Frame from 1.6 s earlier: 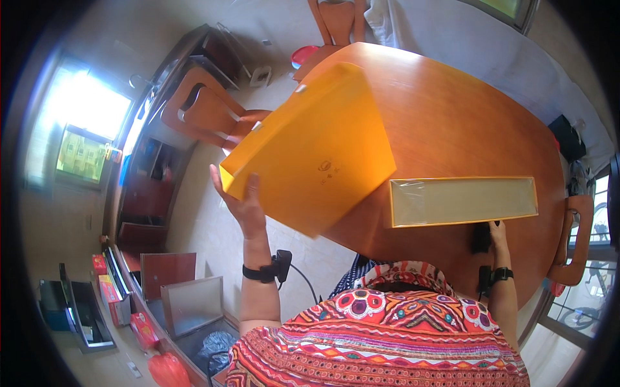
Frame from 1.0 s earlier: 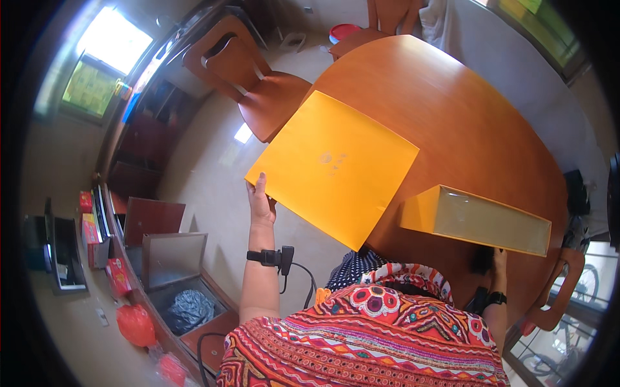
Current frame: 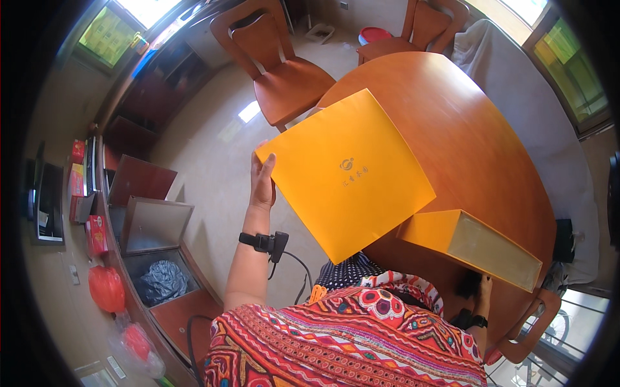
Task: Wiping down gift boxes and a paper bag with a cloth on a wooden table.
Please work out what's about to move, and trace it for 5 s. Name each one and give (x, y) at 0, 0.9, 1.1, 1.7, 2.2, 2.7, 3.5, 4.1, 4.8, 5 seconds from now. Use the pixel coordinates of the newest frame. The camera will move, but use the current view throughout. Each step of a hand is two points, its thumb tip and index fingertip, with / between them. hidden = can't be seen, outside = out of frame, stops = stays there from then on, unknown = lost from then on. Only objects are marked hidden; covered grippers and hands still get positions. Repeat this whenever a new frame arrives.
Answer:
yellow paper gift bag: (347, 174) (345, 174) (352, 172) (351, 150) (364, 138) (357, 145) (385, 126) (407, 132) (451, 155) (456, 153)
left hand: (274, 150)/(267, 139) (270, 150)/(266, 139) (276, 145)/(272, 134) (271, 135)/(263, 122) (266, 118)/(266, 110) (270, 120)/(264, 111) (309, 134)/(285, 107) (320, 141)/(328, 135) (401, 215)/(410, 150) (399, 207)/(409, 148)
right hand: (489, 265)/(485, 265) (449, 202)/(459, 180) (316, 85)/(291, 45) (488, 261)/(486, 262) (488, 260)/(487, 261) (487, 259)/(487, 259) (488, 258)/(488, 258) (491, 254)/(490, 256) (523, 259)/(534, 240) (538, 250)/(545, 232)

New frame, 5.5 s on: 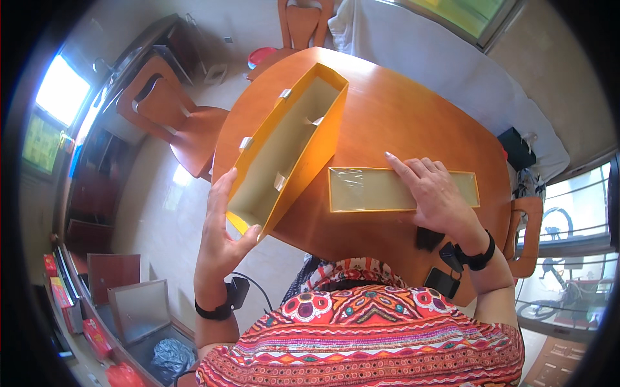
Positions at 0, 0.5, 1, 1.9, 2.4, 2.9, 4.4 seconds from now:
yellow paper gift bag: (288, 155) (264, 166) (286, 170) (289, 209) (293, 214) (300, 206) (350, 182)
glossy yellow gift box: (397, 190) (441, 147) (463, 61) (370, 115) (374, 115) (375, 98) (348, 120)
left hand: (250, 223)/(232, 169) (220, 202)/(210, 164) (234, 176)/(238, 144) (238, 147)/(246, 143) (238, 150)/(258, 146) (236, 141)/(246, 157) (297, 191)/(268, 126)
right hand: (400, 213)/(394, 155) (500, 201)/(530, 140) (565, 198)/(599, 167) (481, 177)/(495, 46) (493, 145)/(478, 17) (495, 120)/outside (387, 136)/(354, 66)

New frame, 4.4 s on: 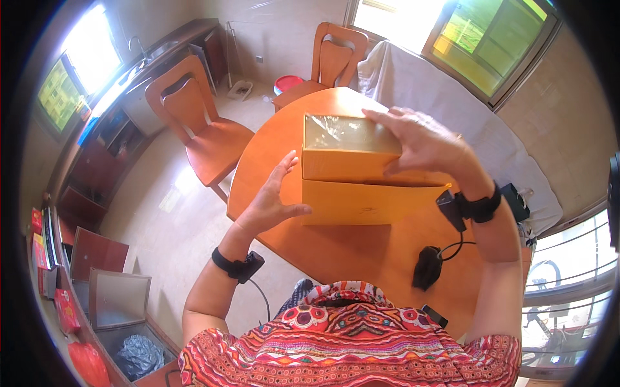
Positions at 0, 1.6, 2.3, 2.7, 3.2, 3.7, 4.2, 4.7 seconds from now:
yellow paper gift bag: (358, 203) (372, 206) (341, 183) (340, 195) (347, 196) (344, 189) (360, 184) (403, 167)
glossy yellow gift box: (358, 153) (384, 179) hidden hidden hidden hidden hidden hidden
dark wiping cloth: (427, 267) (413, 212) (389, 237) (375, 217) (402, 202) (384, 255) (406, 245) (405, 231)
left hand: (312, 209)/(293, 150) (349, 212)/(333, 178) (286, 177)/(286, 179) (290, 203)/(298, 208) (296, 204)/(300, 207) (294, 203)/(304, 203) (307, 196)/(314, 200) (353, 169)/(342, 155)
right hand: (392, 168)/(370, 109) (415, 206)/(437, 189) (394, 233)/(406, 209) (373, 226)/(369, 204) (395, 204)/(416, 188) (388, 263)/(394, 238) (403, 250)/(410, 225) (410, 240)/(417, 216)

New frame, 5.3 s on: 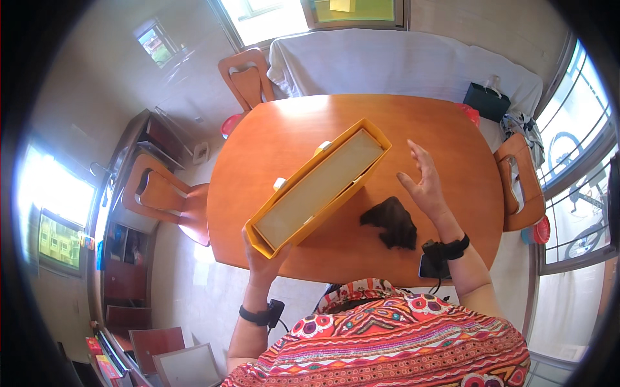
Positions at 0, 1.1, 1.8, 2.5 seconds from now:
yellow paper gift bag: (323, 201) (327, 227) (348, 234) (347, 262)
glossy yellow gift box: (318, 190) (324, 208) (336, 227) (347, 247)
left hand: (289, 240)/(261, 222) (309, 239)/(269, 218) (317, 260)/(282, 237) (340, 222)/(338, 213)
right hand: (397, 176)/(410, 139) (349, 228)/(329, 203) (338, 182)/(324, 164) (330, 211)/(297, 188)

